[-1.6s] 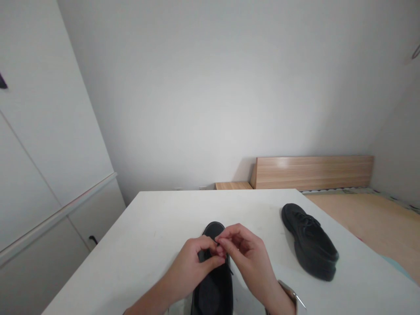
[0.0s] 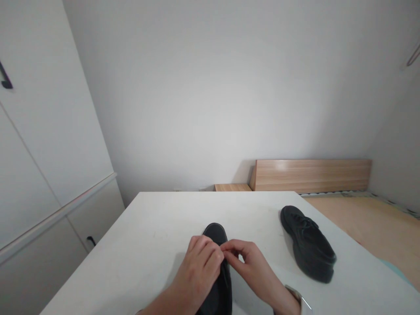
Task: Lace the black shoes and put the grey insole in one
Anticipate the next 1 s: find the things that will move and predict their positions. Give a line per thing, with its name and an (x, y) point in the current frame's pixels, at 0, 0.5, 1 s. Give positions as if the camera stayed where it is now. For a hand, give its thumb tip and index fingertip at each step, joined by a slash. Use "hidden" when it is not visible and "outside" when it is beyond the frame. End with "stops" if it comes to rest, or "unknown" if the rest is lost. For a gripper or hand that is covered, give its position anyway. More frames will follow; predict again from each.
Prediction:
left hand: (219, 256)/(224, 263) (216, 255)/(219, 260) (208, 266)/(208, 267)
right hand: (222, 251)/(216, 255) (224, 256)/(220, 259) (231, 255)/(223, 258)

